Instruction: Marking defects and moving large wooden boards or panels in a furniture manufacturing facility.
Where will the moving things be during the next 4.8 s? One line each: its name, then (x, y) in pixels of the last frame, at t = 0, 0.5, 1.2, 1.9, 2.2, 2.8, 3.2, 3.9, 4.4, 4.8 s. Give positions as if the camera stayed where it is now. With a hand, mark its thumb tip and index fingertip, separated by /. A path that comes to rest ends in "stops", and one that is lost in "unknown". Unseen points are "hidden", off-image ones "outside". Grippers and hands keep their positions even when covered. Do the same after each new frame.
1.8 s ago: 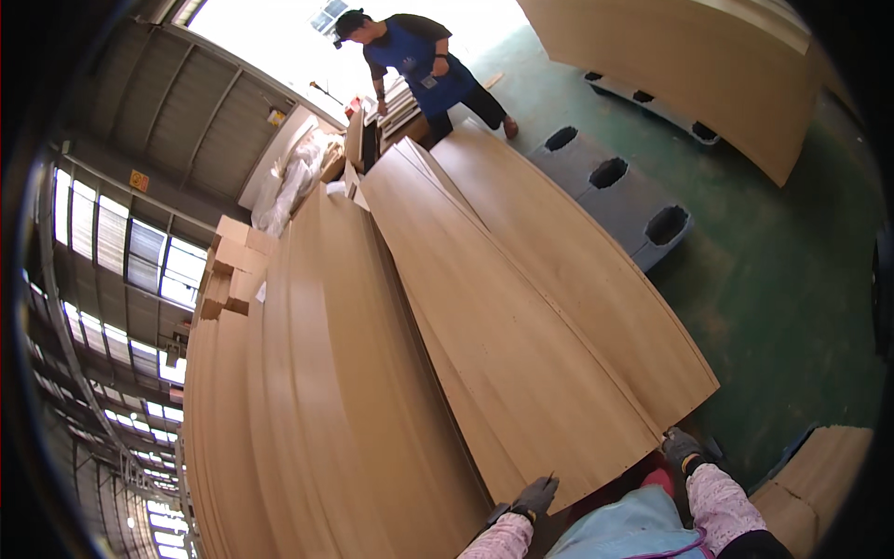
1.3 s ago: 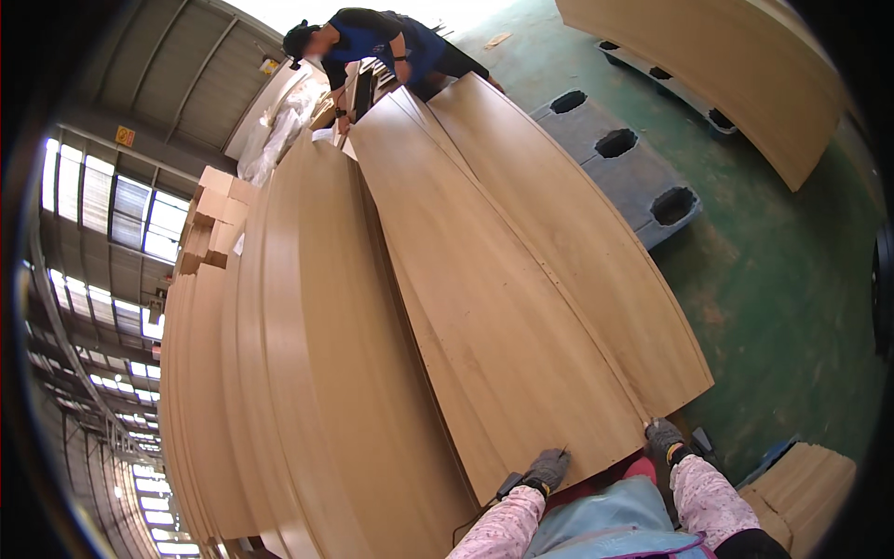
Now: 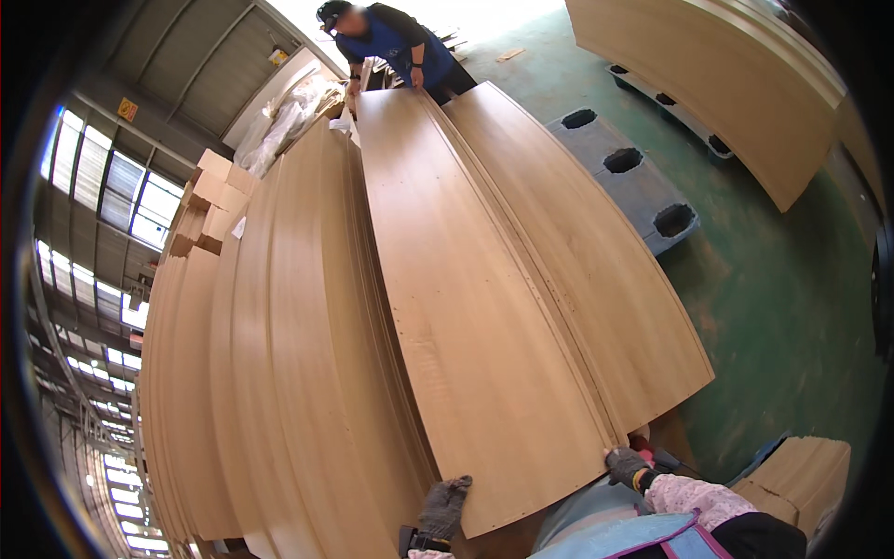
long light-oak wooden panel: (461, 282) (454, 281) (576, 278) (578, 319) (574, 293) (592, 275) (576, 267) (660, 174) (754, 95) (786, 75)
left hand: (465, 486)/(466, 482) (485, 485)/(484, 474) (608, 477)/(610, 463) (550, 480)/(559, 479) (557, 445)/(552, 446) (524, 441)/(528, 442) (510, 445)/(509, 442) (652, 394)/(636, 389) (776, 267)/(763, 267) (818, 217)/(808, 217)
right hand: (608, 481)/(608, 461) (546, 477)/(551, 474) (700, 393)/(716, 392) (709, 366)/(713, 382) (709, 363)/(716, 383) (704, 363)/(711, 379) (694, 362)/(697, 374) (772, 282)/(764, 281) (831, 196)/(827, 199) (842, 149)/(840, 155)

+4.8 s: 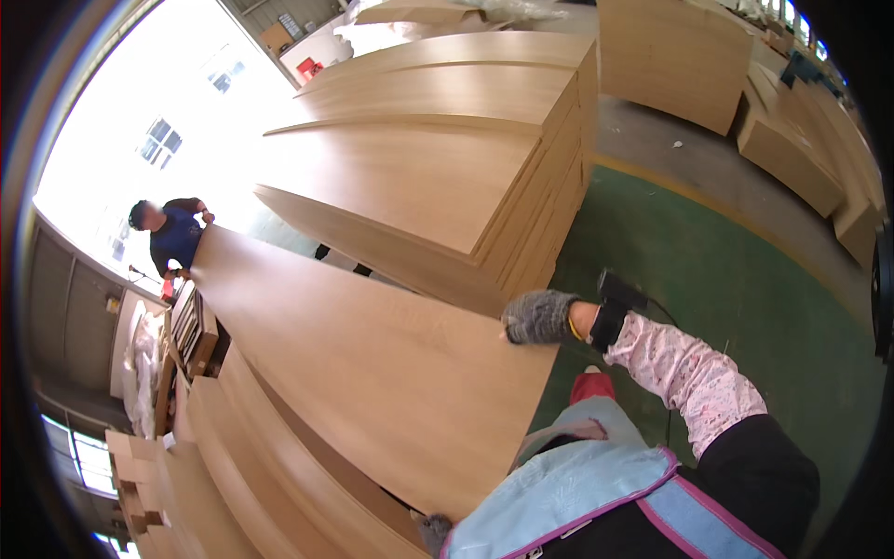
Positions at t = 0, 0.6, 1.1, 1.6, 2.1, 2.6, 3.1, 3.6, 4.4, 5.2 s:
long light-oak wooden panel: (328, 342) (410, 191) (445, 187) (451, 171) (441, 146) stops
white-wrapped repair crayon: hidden hidden hidden hidden (558, 165) (590, 170) (584, 163) (577, 161) (580, 167) (582, 174)
small scraper blade: hidden (492, 353) (486, 333) (562, 349) (559, 217) (580, 204) (573, 210) (577, 185) (588, 176) (546, 209)
left hand: (438, 507)/(431, 503) (518, 346)/(509, 344) (505, 326)/(506, 332) (573, 342)/(565, 353) (574, 217)/(560, 226) (593, 207)/(579, 209) (581, 211)/(575, 219) (581, 186)/(577, 193) (588, 177)/(591, 181) (562, 217)/(546, 212)
right hand: (505, 338)/(515, 329) (553, 174)/(563, 170) (555, 162)/(559, 166) (563, 170)/(564, 171) (566, 173)/(570, 176) (568, 160)/(582, 182) (582, 160)/(580, 176) (570, 157)/(571, 175) (574, 165)/(581, 180) (577, 174)/(578, 186)

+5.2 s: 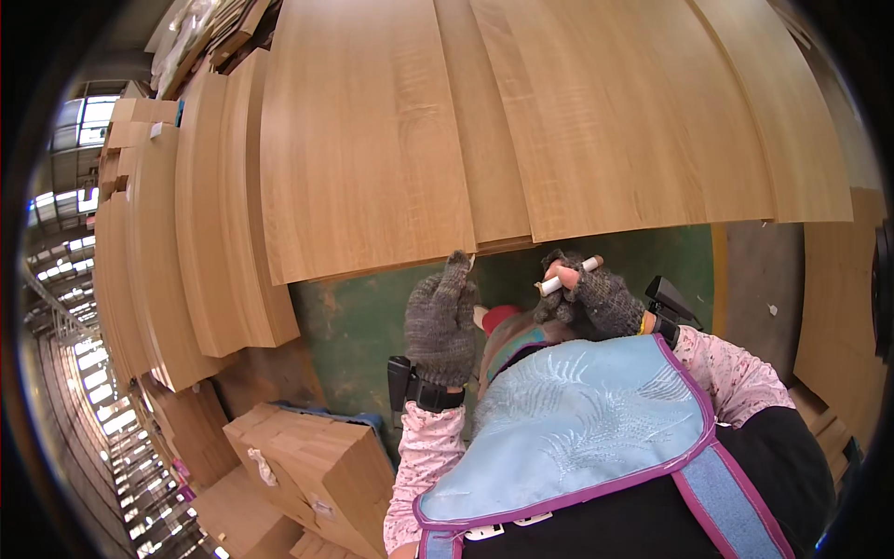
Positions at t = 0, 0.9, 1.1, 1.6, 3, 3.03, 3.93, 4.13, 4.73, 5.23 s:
small scraper blade: (469, 260) (468, 289) (470, 271) (466, 264) (464, 266) (463, 267) (451, 256) (462, 262) (467, 270) hidden
left hand: (466, 290)/(460, 264) (461, 312)/(461, 295) (460, 298)/(463, 279) (460, 281)/(457, 279) (449, 280)/(442, 275) (448, 278)/(441, 275) (442, 260)/(433, 279) (448, 270)/(436, 285) (457, 275)/(441, 293) (408, 196)/(399, 186)
right hand: (561, 270)/(547, 276) (567, 264)/(550, 277) (564, 264)/(548, 277) (566, 263)/(551, 277) (563, 265)/(549, 277) (563, 265)/(548, 277) (566, 263)/(550, 273) (562, 265)/(547, 276) (562, 266)/(546, 275) (549, 295)/(532, 275)

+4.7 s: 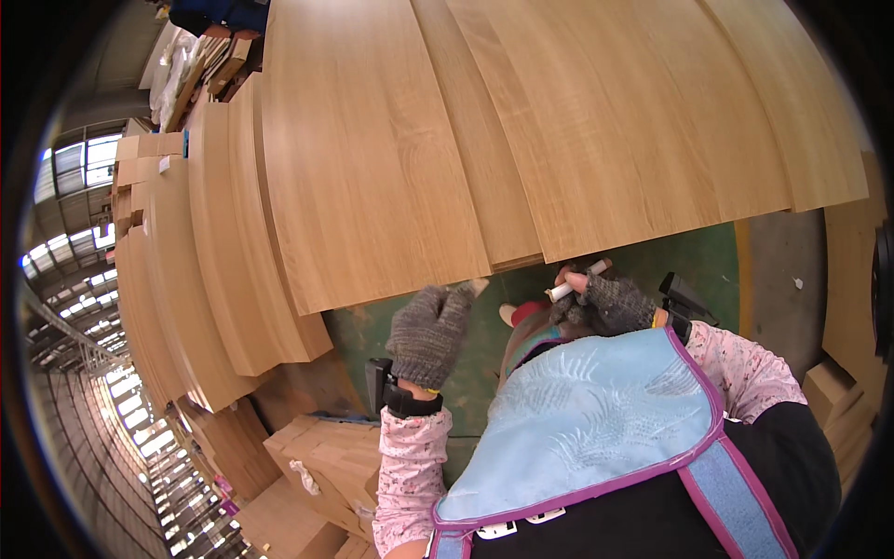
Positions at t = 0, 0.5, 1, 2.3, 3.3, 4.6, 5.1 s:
long light-oak wooden panel: (359, 120) (359, 120) (336, 82) (272, 101) stops
long light-oak wooden panel: (212, 240) (212, 240) (212, 240) (212, 240) (212, 240) (252, 273) (249, 264)
white-wrapped repair crayon: (580, 279) (567, 288) (511, 251) (343, 322) (214, 346) hidden hidden
small scraper blade: (479, 285) hidden hidden (326, 366) (276, 398) hidden hidden
left hand: (469, 292)/(457, 309) (413, 220)/(404, 210) (309, 267)/(314, 269) (327, 367)/(337, 361) (277, 396)/(284, 393) (261, 365)/(261, 363) (271, 369)/(265, 364)
right hand: (571, 274)/(557, 283) (559, 305)/(541, 286) (503, 264)/(507, 225) (354, 334)/(321, 325) (217, 349)/(215, 348) (289, 367)/(297, 362) (286, 359)/(296, 358)

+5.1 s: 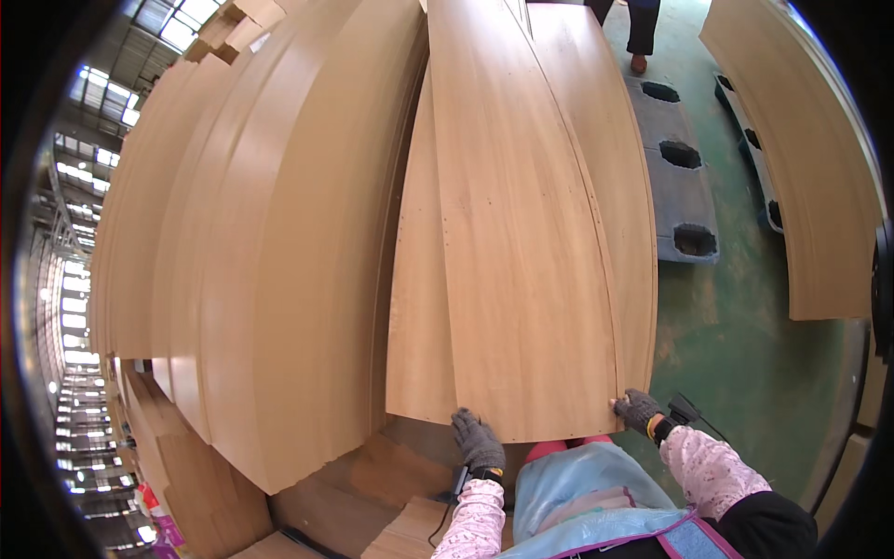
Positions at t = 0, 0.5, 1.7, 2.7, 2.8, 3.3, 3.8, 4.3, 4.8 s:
long light-oak wooden panel: (520, 203) (505, 179) (455, 189) (423, 254) (427, 263) (505, 307) (681, 268) (801, 241) (853, 239)
white-wrapped repair crayon: hidden hidden hidden (469, 449) (453, 455) (541, 490) hidden hidden hidden
small scraper blade: hidden hidden hidden (318, 384) (324, 391) (382, 402) (536, 443) (697, 397) (790, 371)
left hand: (484, 424)/(462, 410) (464, 414)/(459, 407) (470, 405)/(475, 395) (334, 398)/(333, 391) (339, 405)/(339, 398) (395, 426)/(397, 403) (554, 455)/(546, 430) (707, 409)/(693, 396) (796, 385)/(787, 366)
right hand: (612, 407)/(623, 407) (602, 428)/(617, 423) (500, 475)/(525, 458) (476, 441)/(468, 447) (469, 432)/(459, 443) (564, 468)/(556, 482) (696, 472)/(687, 481) (789, 436)/(781, 438) (847, 397)/(841, 401)

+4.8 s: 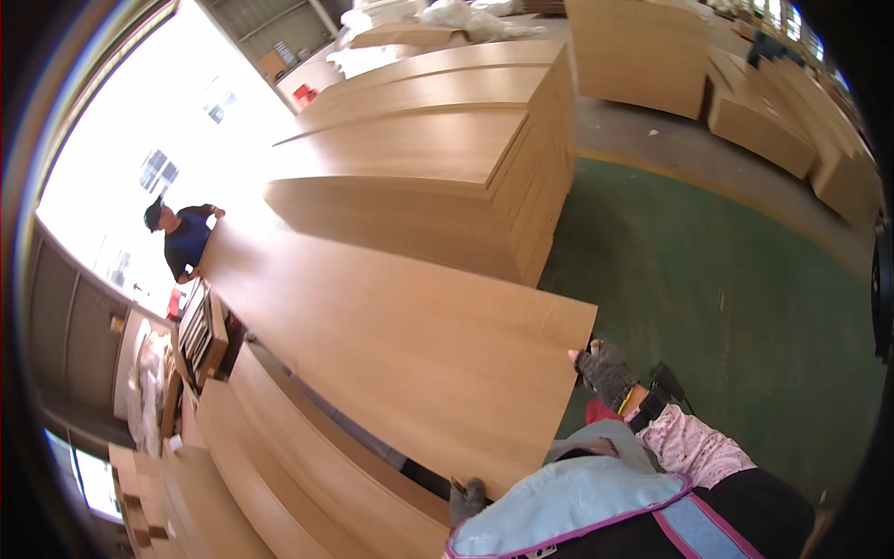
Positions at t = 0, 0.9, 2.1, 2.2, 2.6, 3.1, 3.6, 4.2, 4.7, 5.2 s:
long light-oak wooden panel: (370, 328) (407, 150) (429, 134) (427, 141) (430, 131) (420, 146) (402, 156) (402, 156) hidden hidden
small scraper blade: (455, 482) (463, 271) (437, 232) hidden hidden hidden hidden hidden outside outside
left hand: (474, 480)/(464, 470) (476, 262)/(477, 271) (452, 222)/(443, 239) (440, 241)/(445, 250) (473, 236)/(458, 235) (475, 247)/(459, 246) (475, 338)/(487, 335) (457, 542)/(465, 535) outside outside
right hand: (571, 352)/(579, 355) (545, 170)/(554, 179) (525, 140)/(536, 150) (524, 139)/(535, 149) (523, 142)/(536, 151) (538, 151)/(546, 160) (537, 281)/(546, 278) (483, 310)/(483, 311) (442, 435)/(444, 432) (452, 512)/(459, 509)

